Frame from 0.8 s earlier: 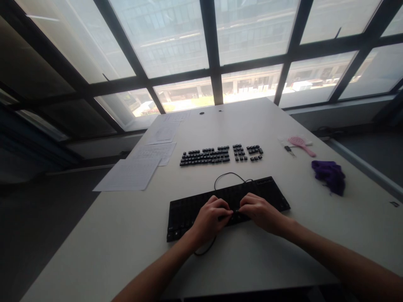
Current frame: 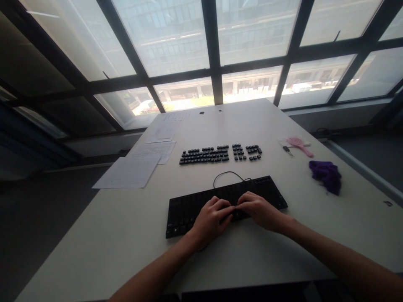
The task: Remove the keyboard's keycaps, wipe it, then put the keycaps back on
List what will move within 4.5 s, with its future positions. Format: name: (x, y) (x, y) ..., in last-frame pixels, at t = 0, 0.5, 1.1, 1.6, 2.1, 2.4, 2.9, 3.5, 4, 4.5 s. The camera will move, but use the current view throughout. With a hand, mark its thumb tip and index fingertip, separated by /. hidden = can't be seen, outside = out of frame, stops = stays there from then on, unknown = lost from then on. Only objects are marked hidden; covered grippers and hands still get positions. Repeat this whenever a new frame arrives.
small black keycap: hidden hidden hidden hidden (236, 157) (237, 162) (266, 200) (267, 199) (267, 205) hidden
small black keycap: hidden hidden hidden hidden (241, 156) (241, 159) (271, 197) (271, 198) (271, 205) hidden
left hand: (231, 215)/(238, 208) (235, 212)/(238, 207) (235, 212)/(236, 214) (238, 196)/(237, 200) (237, 157)/(239, 158) (238, 162)/(238, 161) (267, 201)/(270, 199) (269, 199)/(271, 200) (268, 205)/(269, 207) (266, 206)/(269, 207)
right hand: (245, 207)/(236, 212) (241, 206)/(237, 209) (247, 209)/(240, 212) (250, 198)/(241, 200) (242, 156)/(240, 159) (243, 159)/(241, 161) (274, 198)/(272, 200) (274, 198)/(272, 203) (273, 205)/(274, 212) (274, 204)/(274, 212)

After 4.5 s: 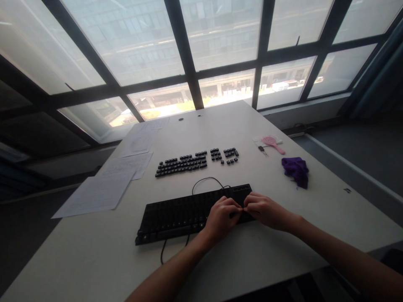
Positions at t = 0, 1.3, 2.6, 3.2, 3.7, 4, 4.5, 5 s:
small black keycap: hidden hidden (226, 190) (242, 212) (241, 211) (242, 211) hidden hidden
small black keycap: hidden hidden (232, 163) (252, 204) (245, 209) (245, 209) hidden hidden
left hand: (241, 212)/(244, 213) (213, 162)/(214, 162) (229, 194)/(231, 192) (242, 213)/(245, 213) (241, 213)/(244, 213) (241, 213)/(246, 214) (240, 216)/(245, 215) (242, 219)/(247, 211)
right hand: (248, 209)/(248, 218) (231, 157)/(228, 160) (231, 165)/(231, 164) (253, 205)/(249, 205) (247, 211)/(243, 215) (247, 211)/(243, 216) (248, 204)/(244, 206) (244, 164)/(241, 168)

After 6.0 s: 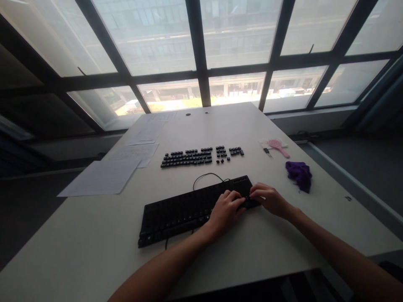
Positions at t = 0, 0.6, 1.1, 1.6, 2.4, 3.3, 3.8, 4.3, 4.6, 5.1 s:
wide black keycap: (164, 166) (164, 166) (164, 166) (162, 171) (145, 232) (149, 235) (148, 237) (148, 237) (148, 237) hidden
small black keycap: hidden hidden hidden (166, 169) (150, 228) (147, 232) hidden hidden hidden hidden
small black keycap: hidden hidden hidden hidden hidden hidden (162, 169) (169, 168) (164, 174) (153, 227)
small black keycap: hidden hidden hidden hidden hidden hidden (165, 169) (172, 168) (169, 172) (159, 225)
left hand: (244, 210)/(247, 200) (245, 209)/(246, 198) (157, 169)/(159, 165) (161, 171)/(164, 169) (140, 232)/(146, 231) (138, 241)/(148, 233) (151, 187)/(155, 184) (170, 169)/(173, 169) (165, 175)/(166, 175) (156, 228)/(160, 228)
right hand: (253, 196)/(251, 200) (251, 195)/(251, 199) (175, 169)/(174, 170) (166, 169)/(167, 173) (151, 229)/(147, 233) (148, 233)/(147, 239) (159, 197)/(158, 199) (173, 167)/(174, 171) (171, 172)/(171, 176) (165, 225)/(161, 229)

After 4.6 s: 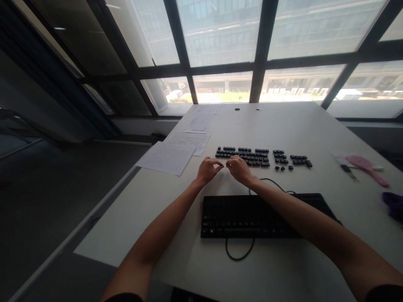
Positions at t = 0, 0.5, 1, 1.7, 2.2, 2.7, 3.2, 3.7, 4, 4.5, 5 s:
small black keycap: (222, 166) (222, 219) (222, 218) hidden hidden hidden hidden hidden hidden hidden hidden
small black keycap: (227, 165) (226, 218) (225, 218) hidden hidden hidden hidden hidden hidden hidden hidden
small black keycap: hidden hidden hidden (235, 161) (234, 160) (232, 161) (234, 211) (236, 218) (236, 219) hidden hidden
small black keycap: hidden hidden hidden (238, 162) (238, 160) (237, 161) (242, 214) (240, 218) (241, 220) hidden hidden
left hand: (222, 167)/(223, 167) (220, 220)/(224, 221) (219, 219)/(224, 222) (221, 204)/(223, 207) (232, 161)/(234, 159) (231, 163)/(233, 162) (229, 214)/(232, 213) (233, 219)/(234, 219) (232, 222)/(234, 224) (237, 167)/(239, 163) (239, 164)/(240, 163)
right hand: (228, 165)/(227, 169) (227, 219)/(224, 222) (226, 219)/(226, 226) (228, 215)/(228, 219) (236, 159)/(236, 162) (236, 161)/(235, 164) (240, 217)/(238, 219) (240, 218)/(238, 224) (240, 222)/(241, 228) (246, 163)/(243, 164) (244, 162)/(242, 165)

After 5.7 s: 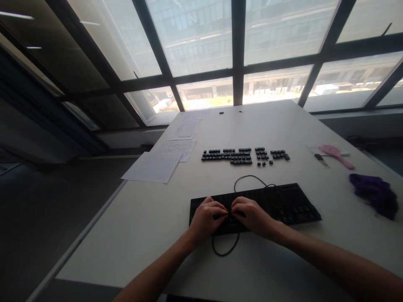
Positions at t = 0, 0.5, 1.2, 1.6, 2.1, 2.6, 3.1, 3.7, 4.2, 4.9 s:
small black keycap: (232, 163) (232, 163) (232, 163) (232, 162) (231, 184) (240, 211) (243, 209) hidden hidden hidden
small black keycap: (235, 163) (235, 163) (235, 163) (235, 162) (238, 184) (244, 211) (246, 207) hidden hidden hidden
small black keycap: hidden hidden hidden hidden (239, 161) (239, 161) (239, 161) (239, 161) (239, 161) (241, 172)
left hand: (227, 215)/(230, 215) (227, 216)/(230, 218) (228, 169)/(230, 165) (232, 163)/(234, 164) (232, 186)/(233, 184) (239, 213)/(241, 213) (238, 213)/(240, 212) (239, 213)/(243, 211) (236, 169)/(237, 166) (243, 172)/(243, 171)
right hand: (234, 213)/(232, 217) (233, 215)/(232, 222) (239, 166)/(236, 165) (236, 162)/(235, 166) (239, 185)/(238, 187) (245, 212)/(243, 215) (244, 214)/(245, 216) (247, 214)/(248, 215) (258, 169)/(255, 168) (247, 166)/(245, 167)

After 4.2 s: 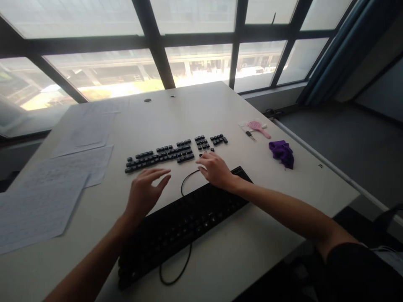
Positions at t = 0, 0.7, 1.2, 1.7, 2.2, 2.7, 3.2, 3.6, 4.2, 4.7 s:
small black keycap: (179, 161) (182, 176) (199, 215) (199, 214) (199, 214) hidden hidden hidden hidden hidden
small black keycap: (183, 159) (185, 166) (204, 209) (203, 211) (203, 211) hidden hidden hidden hidden hidden
long black keycap: (190, 157) (190, 157) (190, 157) (190, 157) (190, 157) (190, 157) (190, 157) (208, 186) (213, 205) (212, 205)
left hand: (171, 177)/(172, 172) (182, 176)/(183, 174) (199, 217)/(200, 215) (199, 219)/(202, 218) (199, 221)/(203, 220) (196, 203)/(198, 204) (190, 158)/(193, 157) (202, 191)/(204, 188) (212, 209)/(215, 208) (210, 209)/(212, 208)
right hand: (198, 168)/(195, 167) (186, 167)/(185, 169) (205, 212)/(204, 214) (205, 213)/(206, 220) (205, 213)/(207, 219) (206, 214)/(207, 216) (226, 166)/(222, 168) (216, 186)/(208, 183) (217, 206)/(215, 211) (216, 206)/(217, 212)

